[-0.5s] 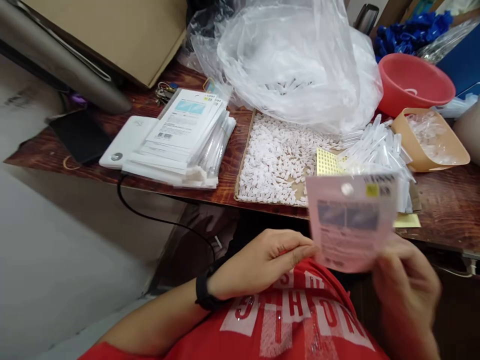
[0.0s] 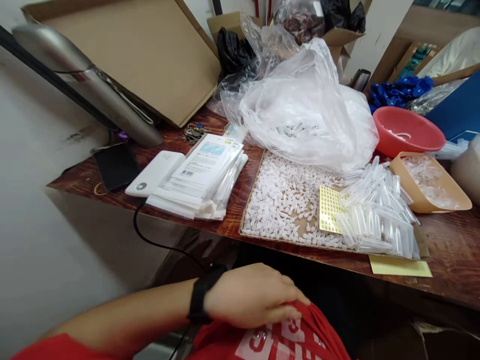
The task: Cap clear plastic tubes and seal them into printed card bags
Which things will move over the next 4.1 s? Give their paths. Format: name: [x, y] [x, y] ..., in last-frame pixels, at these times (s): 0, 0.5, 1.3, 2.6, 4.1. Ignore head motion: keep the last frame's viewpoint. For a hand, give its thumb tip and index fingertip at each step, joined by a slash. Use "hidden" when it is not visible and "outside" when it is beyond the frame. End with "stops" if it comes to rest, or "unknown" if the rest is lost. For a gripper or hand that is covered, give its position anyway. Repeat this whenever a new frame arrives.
left hand: [303, 321]/[314, 312] [296, 127]/[294, 124] [297, 121]/[298, 118] [315, 220]/[318, 217] [353, 189]/[346, 183]

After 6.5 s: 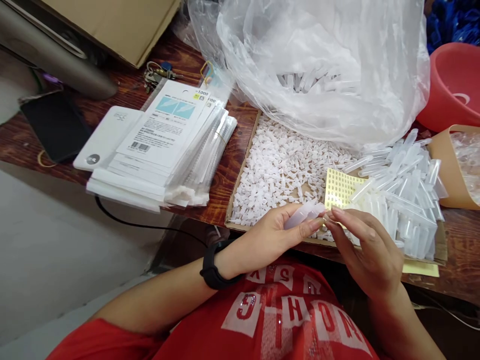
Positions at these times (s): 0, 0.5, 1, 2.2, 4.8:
clear plastic tube: [298, 216] [301, 241] [304, 252] [317, 236] [334, 254]
clear plastic tube: [311, 213] [322, 241] [324, 253] [329, 241] [348, 259]
left hand: [327, 224]/[313, 233] [313, 248]/[326, 238] [313, 264]/[333, 249] [349, 248]/[320, 255] [362, 276]/[332, 269]
right hand: [332, 227]/[337, 210] [345, 252]/[345, 243] [337, 262]/[340, 255] unknown

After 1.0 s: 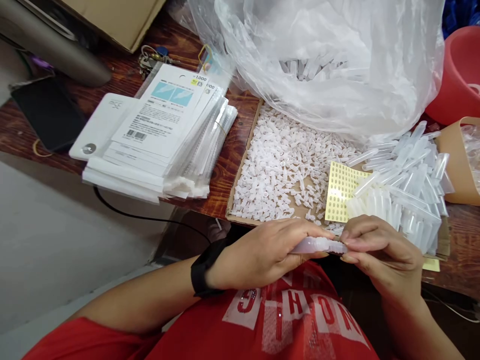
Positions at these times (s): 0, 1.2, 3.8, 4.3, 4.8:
clear plastic tube: [306, 245] [319, 230] [337, 247] [341, 246] [336, 251]
clear plastic tube: [327, 247] [331, 234] [351, 252] hidden hidden
clear pointed cap: hidden hidden hidden [376, 245] [362, 252]
left hand: [315, 257]/[336, 242] [352, 242]/[322, 248] [365, 270]/[333, 263] [371, 277]/[336, 266] [350, 272]/[326, 259]

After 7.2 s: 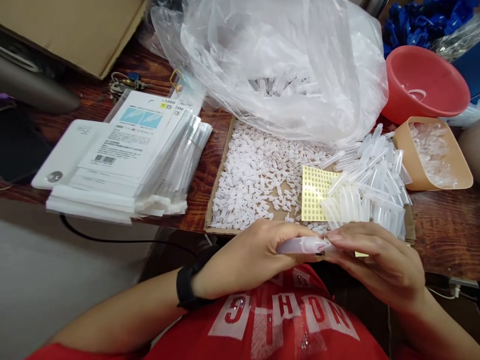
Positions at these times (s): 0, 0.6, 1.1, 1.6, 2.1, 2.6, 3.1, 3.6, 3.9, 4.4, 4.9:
printed card bag: [126, 138] [126, 138] [126, 138] [126, 138] [126, 138] outside [112, 97] [252, 160] [256, 167] [264, 175] [272, 180]
clear plastic tube: [296, 246] [306, 267] [307, 266] [253, 194] [288, 202] [287, 202] [282, 231] [307, 214] [294, 212] hidden hidden
clear plastic tube: [313, 246] [312, 250] [308, 245] [261, 186] [294, 194] [291, 193] [288, 218] [314, 211] [300, 207] hidden hidden
clear pointed cap: [315, 246] [325, 273] [321, 274] [238, 179] [274, 191] [273, 192] [261, 226] hidden hidden hidden hidden
clear pointed cap: [330, 242] [327, 250] [287, 210] [246, 168] [279, 181] [276, 182] [266, 208] hidden hidden hidden hidden
white adhesive backing strip: hidden hidden hidden hidden hidden [54, 185] [167, 221] [247, 228] [281, 231] [288, 235] [290, 242]
left hand: [311, 254]/[323, 244] [297, 252]/[314, 241] [297, 248]/[313, 240] [270, 185]/[285, 195] [115, 123]/[93, 119] outside/[49, 85] [86, 95]/[126, 94] [250, 168]/[257, 151] [251, 170]/[251, 151] [257, 175]/[259, 159] [272, 186]/[273, 167]
right hand: [334, 251]/[329, 240] [325, 256]/[328, 253] [317, 246]/[330, 271] [278, 219]/[278, 200] [298, 212]/[304, 199] [296, 211]/[301, 198] [295, 235]/[296, 220] [302, 224]/[310, 212] [296, 223]/[307, 204] [302, 223]/[314, 204] [298, 216]/[307, 214]

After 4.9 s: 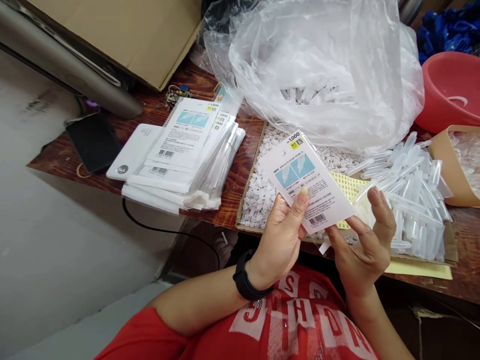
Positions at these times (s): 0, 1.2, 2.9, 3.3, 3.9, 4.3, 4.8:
printed card bag: [306, 183] [312, 191] [314, 197] [313, 190] [327, 197] [320, 214] [316, 221]
white adhesive backing strip: [326, 245] [317, 253] [470, 132] hidden hidden hidden hidden
left hand: [311, 188]/[307, 170] [314, 189]/[319, 182] [318, 208]/[313, 199] [317, 207]/[318, 196] [324, 220]/[334, 202] [315, 233]/[323, 215] [305, 249]/[317, 225]
right hand: [327, 220]/[338, 219] [339, 235]/[346, 211] outside outside [357, 238]/[347, 231] [359, 245]/[346, 241] [342, 263]/[335, 259]

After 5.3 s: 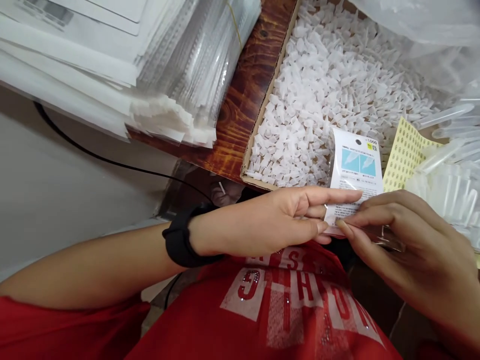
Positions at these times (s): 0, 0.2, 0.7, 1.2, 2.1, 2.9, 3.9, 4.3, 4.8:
printed card bag: [355, 180] [354, 181] [353, 180] [353, 180] [351, 179] [352, 177] [364, 206] [368, 206] [360, 231]
left hand: [337, 229]/[364, 196] [337, 232]/[364, 196] [342, 236]/[365, 195] [343, 232]/[364, 195] [337, 232]/[366, 195] [332, 221]/[355, 183] [355, 255]/[367, 216] [359, 262]/[371, 223] [313, 256]/[338, 213]
right hand: [349, 228]/[350, 231] [346, 222]/[348, 226] [344, 221]/[348, 226] [341, 221]/[346, 225] [337, 214]/[347, 225] [421, 254]/[446, 204] [401, 267]/[399, 256] [387, 273]/[398, 283] [394, 293]/[408, 314]

